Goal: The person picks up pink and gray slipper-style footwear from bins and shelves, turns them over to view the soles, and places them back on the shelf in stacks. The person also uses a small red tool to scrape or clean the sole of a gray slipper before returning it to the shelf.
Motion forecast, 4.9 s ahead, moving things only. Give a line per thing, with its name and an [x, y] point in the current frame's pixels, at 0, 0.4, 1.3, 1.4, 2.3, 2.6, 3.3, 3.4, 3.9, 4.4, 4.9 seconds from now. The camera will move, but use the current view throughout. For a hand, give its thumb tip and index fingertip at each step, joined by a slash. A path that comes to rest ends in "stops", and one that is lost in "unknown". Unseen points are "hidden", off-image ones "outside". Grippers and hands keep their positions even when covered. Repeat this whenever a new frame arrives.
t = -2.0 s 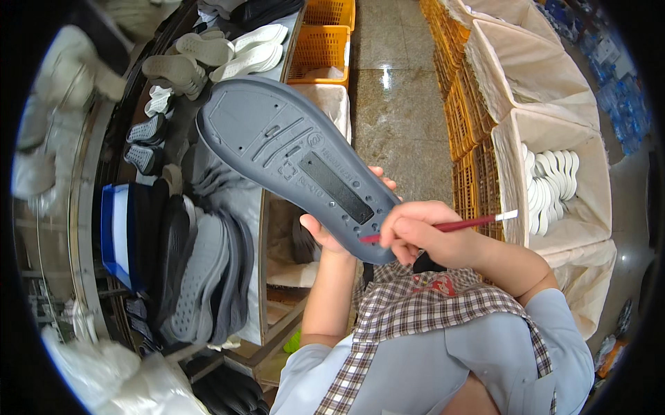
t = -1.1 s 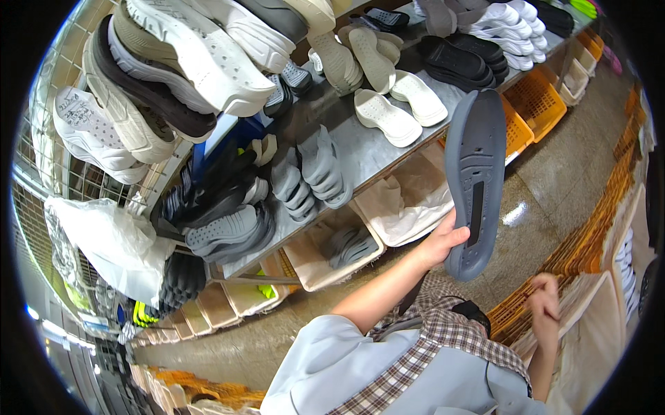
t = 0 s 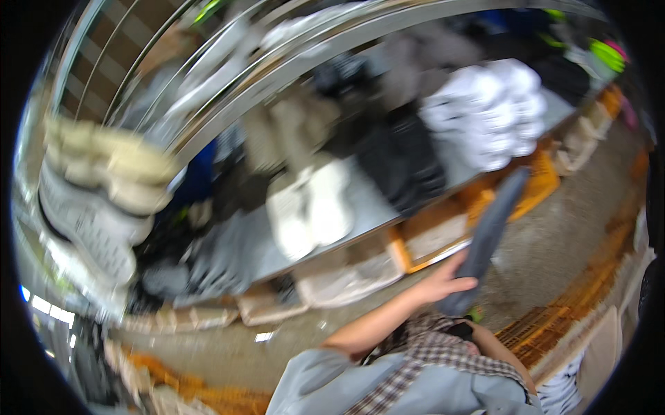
gray shoe sole with black strip: [486, 239] [566, 205] [627, 144] [626, 136] [593, 76] [588, 77] [595, 71] stops
gray shoe sole with black strip: hidden hidden hidden hidden hidden hidden hidden hidden [572, 38] [605, 54] [619, 62]
beige perforated shoe sole: hidden [561, 30] [561, 30] [561, 30] [561, 30] [561, 30] [558, 28] [559, 28] [552, 30] [546, 32] [560, 29]
left hand: [476, 282]/[478, 245] [572, 230]/[564, 216] [613, 137]/[610, 143] [612, 131]/[610, 136] [598, 79]/[597, 75] [569, 47]/[564, 33] [562, 32]/[556, 23] [566, 34]/[559, 23] [557, 30]/[552, 23] [547, 37]/[543, 31] [615, 63]/[605, 45]
right hand: [447, 334]/[446, 330] [575, 266]/[569, 251] [635, 170]/[635, 170] [636, 160]/[635, 159] [609, 88]/[604, 89] [610, 91]/[600, 90] [574, 45]/[569, 45] [565, 39]/[561, 42] [576, 32]/[574, 34] unknown

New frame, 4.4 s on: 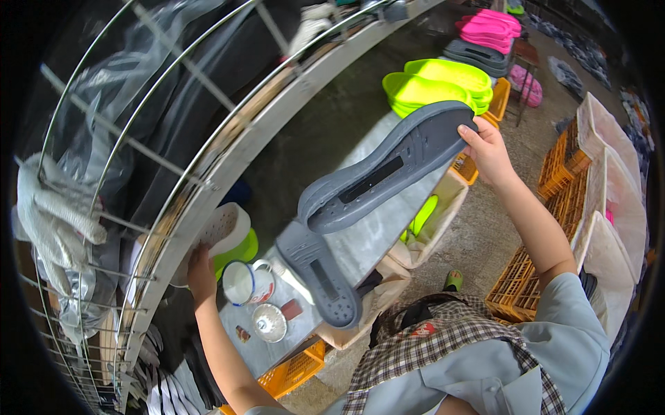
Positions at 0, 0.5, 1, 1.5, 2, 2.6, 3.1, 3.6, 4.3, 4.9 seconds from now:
gray shoe sole with black strip: [317, 272] [317, 272] [317, 272] [317, 272] [308, 277] [301, 264] [302, 279] stops
gray shoe sole with black strip: [384, 169] [452, 156] [503, 139] [439, 141] [381, 184] [391, 194] [425, 163] [407, 161] [294, 275] [283, 276]
left hand: [210, 260]/[204, 246] [388, 238]/[353, 181] [480, 198]/[458, 169] [439, 251]/[401, 221] [330, 332]/[320, 317] [335, 309]/[317, 291] [419, 255]/[411, 235] [413, 265]/[394, 243] [281, 309]/[263, 299] [308, 296]/[282, 271]
right hand: [461, 126]/[454, 120] [519, 126]/[511, 118] [548, 148]/[536, 135] [481, 189]/[470, 145] [435, 215]/[417, 175] [455, 208]/[419, 190] [489, 205]/[457, 165] [468, 230]/[448, 169] [420, 298]/[410, 287] [492, 250]/[488, 244]

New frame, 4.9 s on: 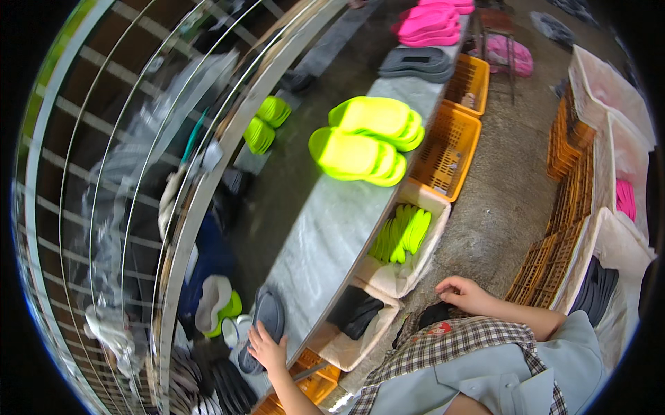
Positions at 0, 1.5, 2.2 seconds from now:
left hand: [283, 339]/[259, 322] [461, 178]/[461, 190] [523, 171]/[530, 179]
right hand: [441, 297]/[438, 289] [363, 61]/[356, 58] [292, 69]/[292, 73]

